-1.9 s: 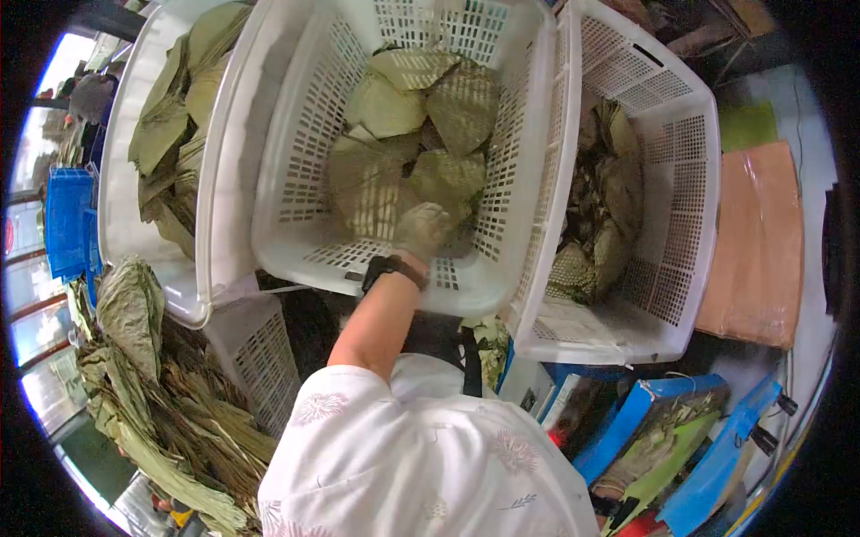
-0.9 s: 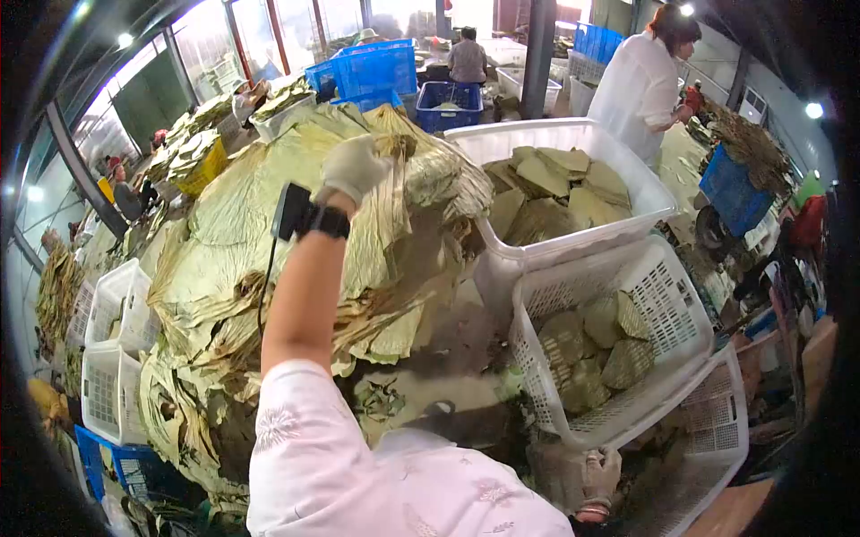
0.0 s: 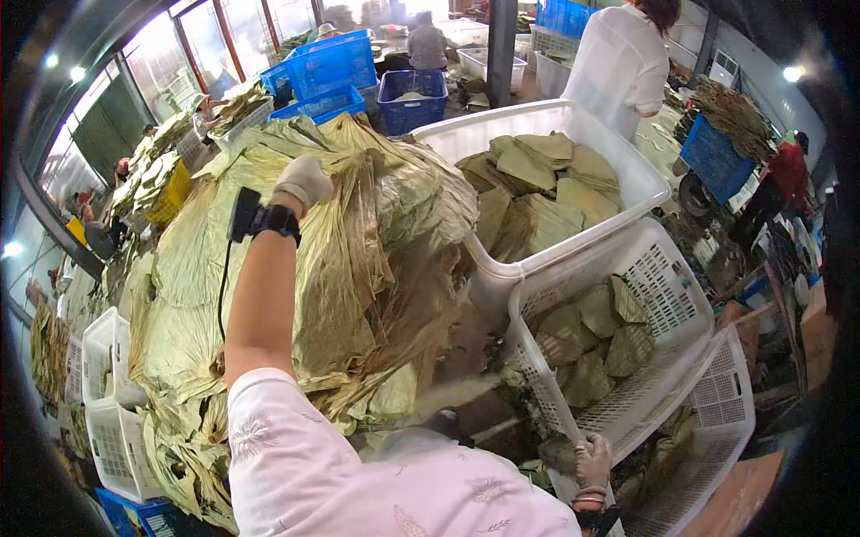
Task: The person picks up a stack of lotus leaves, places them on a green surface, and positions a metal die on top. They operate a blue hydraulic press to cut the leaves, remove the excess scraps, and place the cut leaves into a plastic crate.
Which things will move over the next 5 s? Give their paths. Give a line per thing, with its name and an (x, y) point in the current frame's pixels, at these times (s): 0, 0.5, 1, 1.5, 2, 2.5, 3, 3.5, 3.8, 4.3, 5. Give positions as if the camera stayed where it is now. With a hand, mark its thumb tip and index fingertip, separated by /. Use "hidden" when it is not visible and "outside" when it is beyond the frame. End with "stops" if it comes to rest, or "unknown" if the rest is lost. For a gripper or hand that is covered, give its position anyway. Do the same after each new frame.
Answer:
stack of dried lotus leaves: (226, 255) (229, 247) (241, 227) (299, 223) (293, 236) (273, 248) (279, 257) (271, 270) (263, 256) (576, 106) (753, 473)
left hand: (328, 188)/(318, 186) (318, 202)/(333, 175) (351, 172)/(373, 158) (368, 177)/(376, 175) (359, 174)/(358, 175) (333, 174)/(343, 177) (334, 196)/(352, 197) (331, 210)/(346, 209) (313, 181)/(316, 180) (358, 1)/outside (698, 481)/(723, 471)
right hand: (581, 446)/(589, 439) (579, 457)/(586, 452) (564, 449)/(579, 443) (550, 443)/(561, 436) (544, 451)/(556, 442) (548, 446)/(557, 437) (550, 449)/(556, 444) (542, 447)/(554, 438) (546, 445)/(554, 438) (566, 411)/(572, 392) (722, 478)/(724, 465)

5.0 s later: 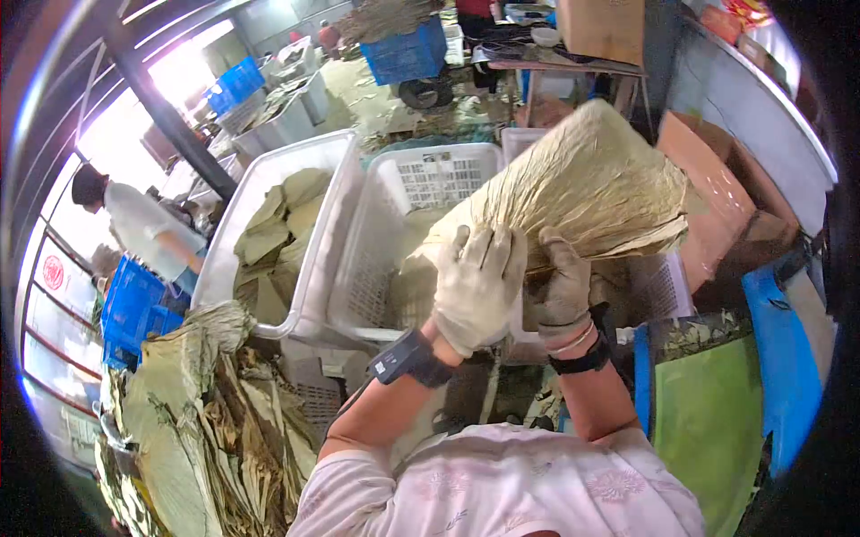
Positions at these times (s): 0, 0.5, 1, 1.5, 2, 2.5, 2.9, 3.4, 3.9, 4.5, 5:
stack of dried lotus leaves: (571, 188) (602, 175) (556, 107) (587, 107) (706, 125) (779, 388) (669, 512) (679, 510) (685, 507) stops
left hand: (512, 274)/(517, 240) (495, 211)/(535, 213) (518, 180)/(518, 150) (519, 177)/(523, 152) (553, 243)/(570, 214) (657, 388)/(673, 387) (656, 446)/(671, 430) (680, 449)/(687, 422) (682, 452)/(685, 438) (688, 456)/(696, 451) (689, 414)/(696, 407)
right hand: (549, 235)/(536, 227) (607, 255)/(601, 249) (643, 212)/(634, 191) (651, 232)/(645, 201) (704, 357)/(708, 301) outside/(716, 503) outside outside outside stops

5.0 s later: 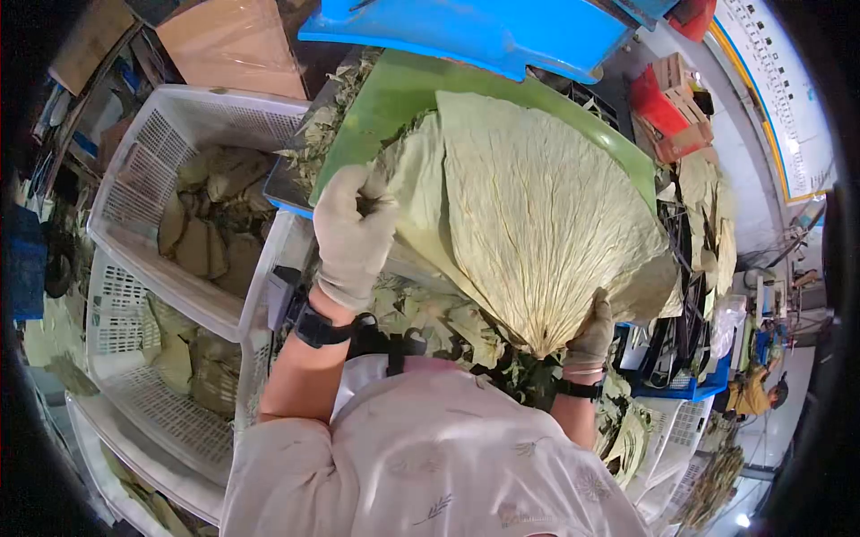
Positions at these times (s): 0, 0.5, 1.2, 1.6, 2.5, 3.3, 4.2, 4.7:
stack of dried lotus leaves: (531, 215) (532, 212) (534, 224) (537, 229) (524, 221) (535, 213) (592, 201) (572, 191)
left hand: (382, 199)/(375, 187) (436, 231)/(431, 216) (489, 246)/(496, 234) (502, 227)/(510, 203) (363, 186)/(349, 160) (434, 203)/(407, 158) (476, 240)/(501, 197) (474, 237)/(495, 194)
right hand: (602, 299)/(592, 285) (604, 298)/(594, 283) (601, 299)/(594, 285) (601, 296)/(592, 284) (601, 295)/(593, 282) (602, 293)/(600, 295) (634, 248)/(629, 244) (582, 240)/(606, 191)

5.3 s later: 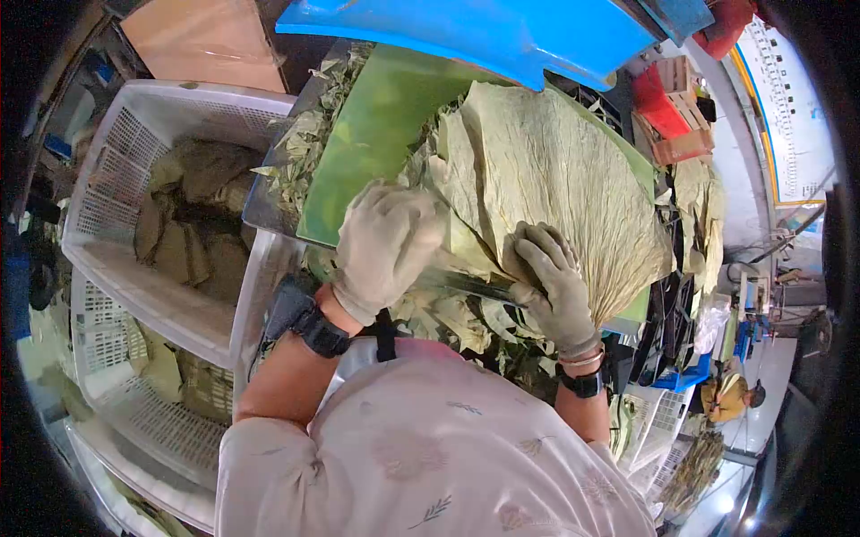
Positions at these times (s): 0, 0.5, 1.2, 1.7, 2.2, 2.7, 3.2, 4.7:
stack of dried lotus leaves: (551, 199) (559, 192) (575, 203) (560, 195) (563, 197) (555, 189) (562, 192) (562, 190)
left hand: (440, 233)/(429, 192) (467, 194)/(447, 167) (488, 201)/(479, 171) (457, 198)/(437, 197) (451, 175)/(446, 171) (448, 234)/(455, 224) (454, 172)/(443, 140) (487, 152)/(494, 139)
right hand: (510, 287)/(521, 240) (492, 272)/(511, 222) (539, 251)/(539, 227) (514, 253)/(523, 218) (525, 250)/(528, 224) (512, 254)/(520, 221) (532, 249)/(528, 222) (515, 254)/(522, 224)

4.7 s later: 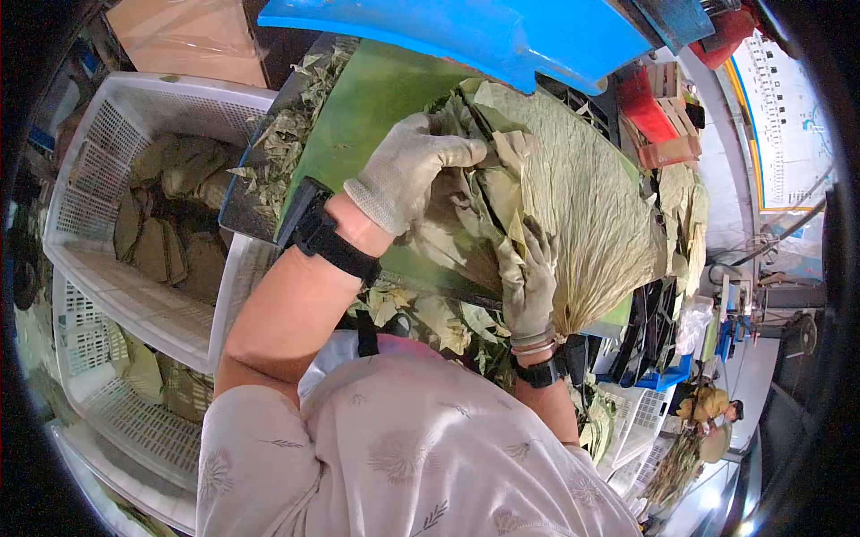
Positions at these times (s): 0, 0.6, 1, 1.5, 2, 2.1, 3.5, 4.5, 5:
stack of dried lotus leaves: (551, 199) (539, 197) (533, 195) (539, 194) (538, 192) (539, 192) (528, 190) stops
left hand: (475, 158)/(483, 144) (413, 125)/(410, 104) (422, 202)/(400, 165) (447, 202)/(439, 170) (429, 188)/(435, 166) (410, 187)/(413, 166) (520, 260)/(511, 201) (441, 239)/(433, 227) (444, 244)/(462, 210)
right hand: (500, 263)/(507, 230) (495, 261)/(506, 226) (519, 258)/(513, 230) (521, 257)/(511, 231) (522, 259)/(515, 230) (522, 260)/(515, 231) (466, 273)/(484, 216) (458, 285)/(485, 216) (498, 256)/(502, 214)

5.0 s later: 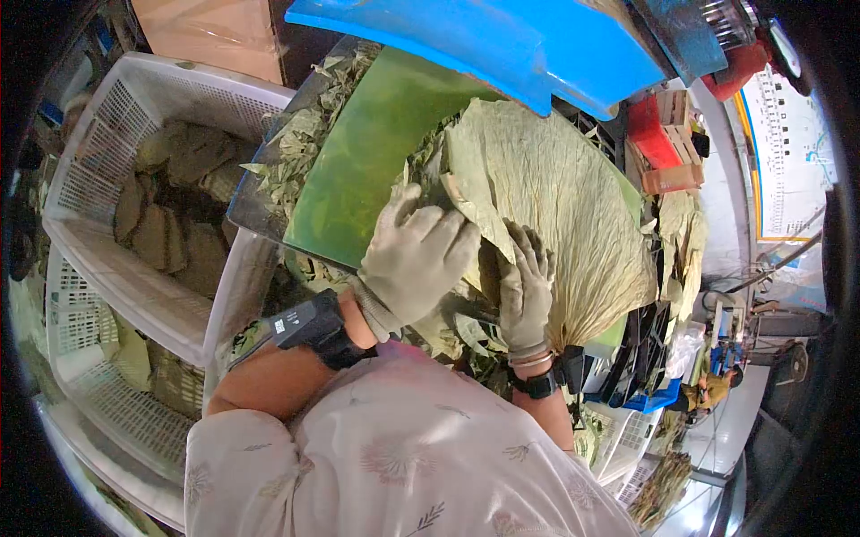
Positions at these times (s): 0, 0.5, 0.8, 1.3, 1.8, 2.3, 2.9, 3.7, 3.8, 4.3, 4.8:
stack of dried lotus leaves: (540, 208) (538, 204) (540, 207) (535, 208) (532, 210) (537, 211) (545, 216) (569, 239) (565, 235) (555, 244) (575, 251)
left hand: (454, 257)/(474, 226) (479, 248)/(481, 234) (484, 240)/(492, 225) (423, 238)/(435, 213) (429, 236)/(439, 217) (493, 270)/(473, 239) (504, 269)/(490, 200) (464, 314)/(490, 240) (463, 311)/(486, 239) (481, 329)/(492, 261) (479, 300)/(505, 275)
right hand: (504, 272)/(509, 231) (527, 270)/(521, 233) (520, 266)/(515, 231) (477, 279)/(488, 233) (481, 282)/(488, 236) (473, 284)/(487, 236) (478, 284)/(506, 233) (524, 312)/(537, 277) (523, 315)/(538, 277) (537, 325)/(545, 293) (559, 336)/(566, 307)

